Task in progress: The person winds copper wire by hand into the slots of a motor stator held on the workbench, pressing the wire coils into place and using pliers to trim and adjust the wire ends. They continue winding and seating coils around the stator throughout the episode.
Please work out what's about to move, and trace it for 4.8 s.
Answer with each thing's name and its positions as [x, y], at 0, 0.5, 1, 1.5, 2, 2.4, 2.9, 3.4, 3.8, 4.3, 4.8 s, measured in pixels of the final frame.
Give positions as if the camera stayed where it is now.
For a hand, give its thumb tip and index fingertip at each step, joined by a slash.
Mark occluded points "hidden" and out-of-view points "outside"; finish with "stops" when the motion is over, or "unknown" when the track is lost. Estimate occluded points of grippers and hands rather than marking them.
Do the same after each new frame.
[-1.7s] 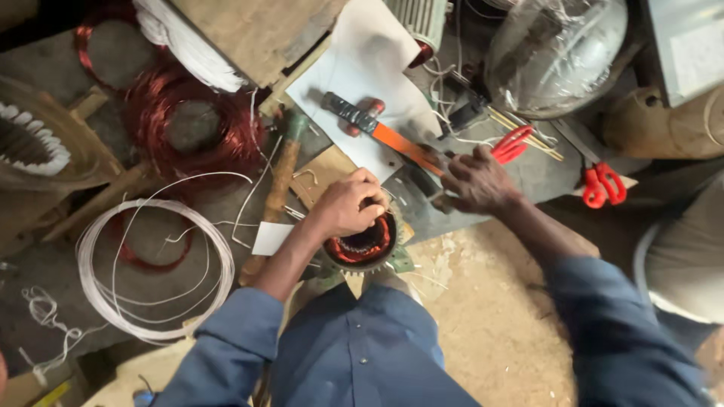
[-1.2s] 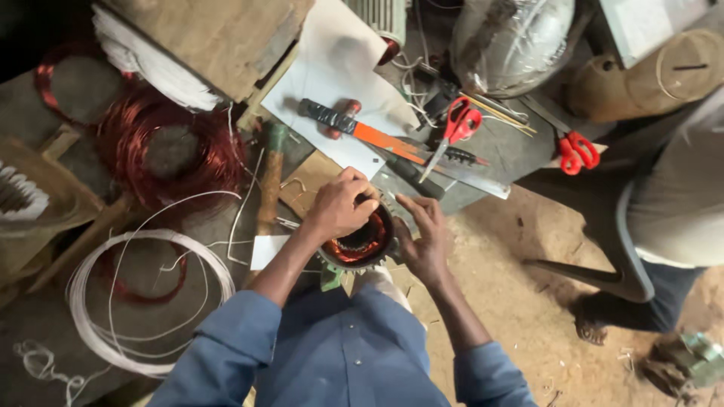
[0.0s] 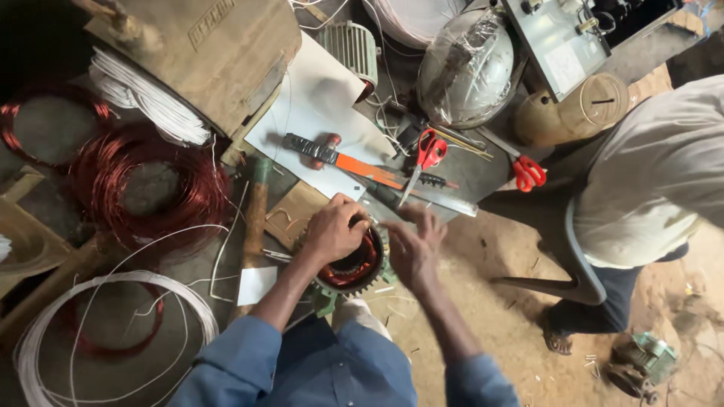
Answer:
cutting pliers with red and black handles: [425, 179] [425, 179] [425, 179] [425, 179] [425, 179] [425, 179] [425, 179] [425, 179] [431, 166] [469, 152] [522, 202]
left hand: [366, 224]/[363, 218] [369, 225]/[366, 219] [367, 225]/[362, 218] [369, 227]/[365, 220] [373, 225]/[370, 220] [373, 229]/[371, 223] [375, 228]/[371, 221] [369, 227]/[366, 222] [352, 235]/[351, 227] [344, 235]/[342, 219] [362, 233]/[365, 222]
right hand: [382, 234]/[375, 222] [379, 223]/[378, 226] [374, 234]/[373, 233] [383, 225]/[384, 229] [391, 229]/[392, 220] [385, 226]/[392, 232] [391, 233]/[394, 226] [406, 226]/[405, 227] [437, 180]/[426, 165] [472, 165]/[473, 154] [496, 270]/[490, 252]

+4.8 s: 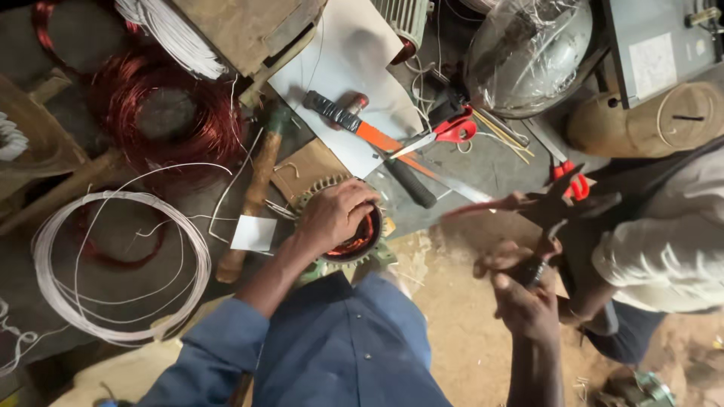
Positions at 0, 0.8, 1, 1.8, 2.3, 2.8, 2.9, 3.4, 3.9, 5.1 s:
cutting pliers with red and black handles: [545, 220] [423, 253] [423, 246] [416, 268] [413, 263] [407, 261] [403, 266] [409, 262] [401, 248] [425, 239]
left hand: [370, 207]/[375, 196] [378, 198]/[388, 200] [379, 198]/[390, 200] [380, 202]/[387, 205] [380, 199]/[386, 201] [378, 199]/[383, 200] [378, 200]/[383, 202] [382, 199]/[384, 200] [385, 194]/[384, 189] [379, 197]/[386, 188]
right hand: [500, 280]/[500, 259] [424, 279]/[432, 260] [427, 269]/[436, 255] [428, 283]/[412, 265] [419, 290]/[413, 267] [415, 282]/[410, 266] [414, 283]/[399, 266] [428, 280]/[414, 288] [393, 271]/[395, 254] [427, 266]/[434, 260]

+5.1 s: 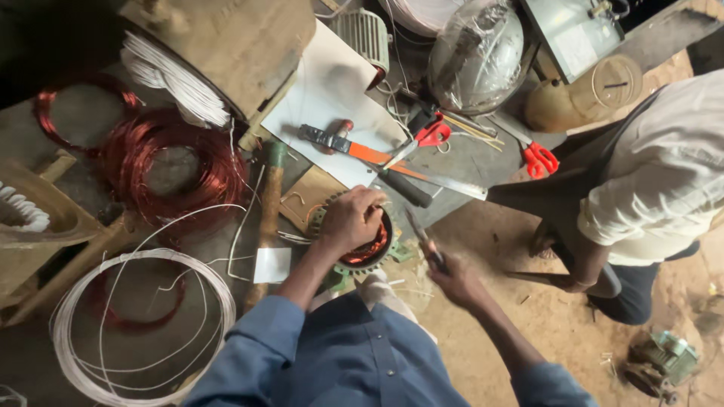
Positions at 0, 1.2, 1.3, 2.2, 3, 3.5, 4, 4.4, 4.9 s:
red-handled scissors: [422, 137] [422, 137] [422, 137] [422, 137] [422, 137] [422, 137] [409, 149] [514, 220] hidden
cutting pliers with red and black handles: [427, 241] [418, 241] [427, 237] [414, 263] [459, 235] [433, 177] [426, 188] stops
left hand: [379, 209]/[382, 199] [375, 213]/[374, 209] [374, 215]/[374, 209] [374, 215]/[377, 209] [383, 219]/[379, 211] [362, 209]/[357, 205] [380, 231]/[374, 222] [259, 216]/[256, 210] [213, 261]/[213, 263]
right hand: [434, 268]/[438, 261] [426, 276]/[425, 257] [435, 267]/[442, 242] [426, 304]/[414, 280] [467, 257]/[472, 248] [421, 191]/[422, 168] [418, 149]/[403, 135] [503, 237]/[495, 208] [470, 289]/[467, 268]

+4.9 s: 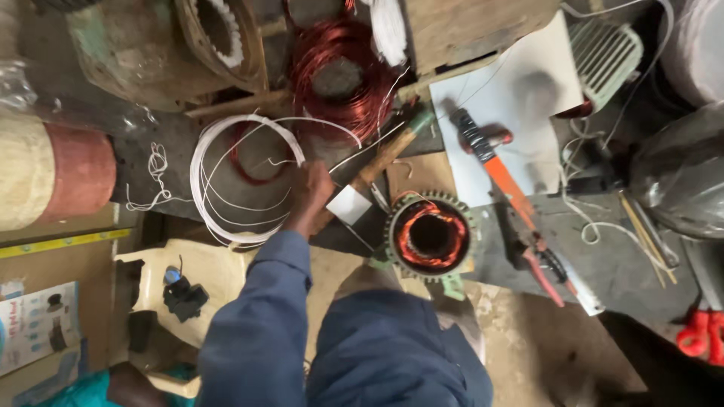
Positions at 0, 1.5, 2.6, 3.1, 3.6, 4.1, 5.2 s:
red-handled scissors: hidden [340, 261] [557, 245] stops
length of white insulating sleeve: [360, 237] [334, 209] [354, 243] stops
short white sleeve piece: hidden hidden [464, 265] [490, 248] [488, 249] [489, 249] [475, 236]
left hand: [325, 170]/[324, 171] [339, 206]/[341, 201] [456, 263]/[461, 256] [467, 238]/[472, 229] [468, 236]/[471, 231] [470, 235]/[470, 231] [466, 227]/[474, 226]
right hand: [508, 381]/[522, 361] [354, 264]/[343, 264] [469, 273]/[474, 262] [503, 258]/[504, 254] [495, 259]/[500, 255] [493, 261]/[500, 257] [477, 246]/[481, 238]

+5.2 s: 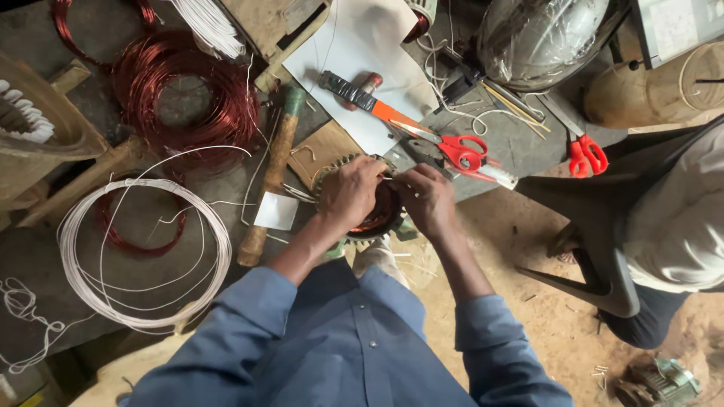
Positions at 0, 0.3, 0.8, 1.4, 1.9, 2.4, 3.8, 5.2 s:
red-handled scissors: [450, 147] [450, 147] [450, 147] [450, 147] [450, 147] [450, 147] [450, 147] [476, 135]
left hand: [378, 175]/[384, 170] [375, 174]/[382, 163] [376, 172]/[381, 163] [380, 177]/[387, 171] [376, 167]/[385, 162] [380, 171]/[385, 170] [386, 175]/[395, 165] [428, 292]/[422, 285]
right hand: [395, 185]/[395, 177] [397, 190]/[404, 170] [384, 180]/[395, 180] [397, 192]/[399, 178] [392, 181]/[395, 171] [394, 188]/[399, 185] [407, 186]/[411, 188] [477, 151]/[486, 135]

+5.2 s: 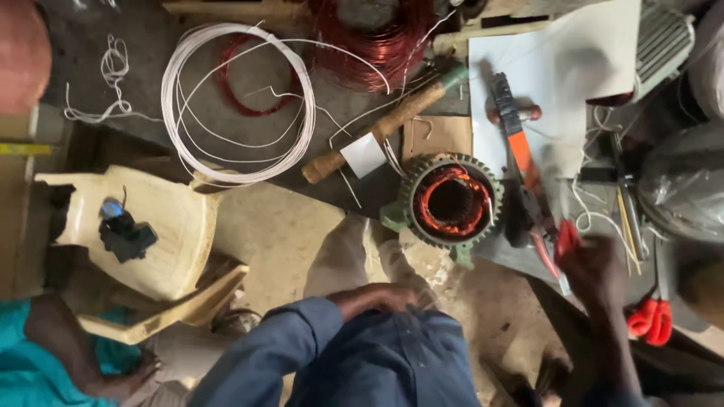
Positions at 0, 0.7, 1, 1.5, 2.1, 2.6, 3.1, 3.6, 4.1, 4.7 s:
red-handled scissors: [567, 232] [481, 326] [419, 276] [359, 238] [345, 229] [338, 189] [368, 163] stops
length of white insulating sleeve: [350, 188] [350, 188] [344, 182] [323, 194] [326, 191] [330, 191] [334, 192] [334, 192] hidden hidden
short white sleeve piece: hidden hidden hidden hidden hidden [315, 214] [299, 223] [501, 253] [477, 214] [471, 217]
left hand: [413, 322]/[410, 312] [360, 214]/[359, 220] [352, 187]/[346, 190] [317, 211]/[320, 214] [319, 205]/[321, 210] [312, 199]/[312, 202] [289, 225]/[288, 218] [473, 206]/[492, 202] [468, 188]/[477, 185] [471, 192]/[473, 190]
right hand: [556, 245]/[573, 238] [485, 350]/[481, 321] [418, 282]/[414, 265] [357, 257]/[353, 237] [335, 248]/[333, 223] [342, 207]/[343, 175] [303, 222]/[309, 222] [492, 266]/[496, 267] [480, 232]/[485, 225] [473, 230]/[476, 227]

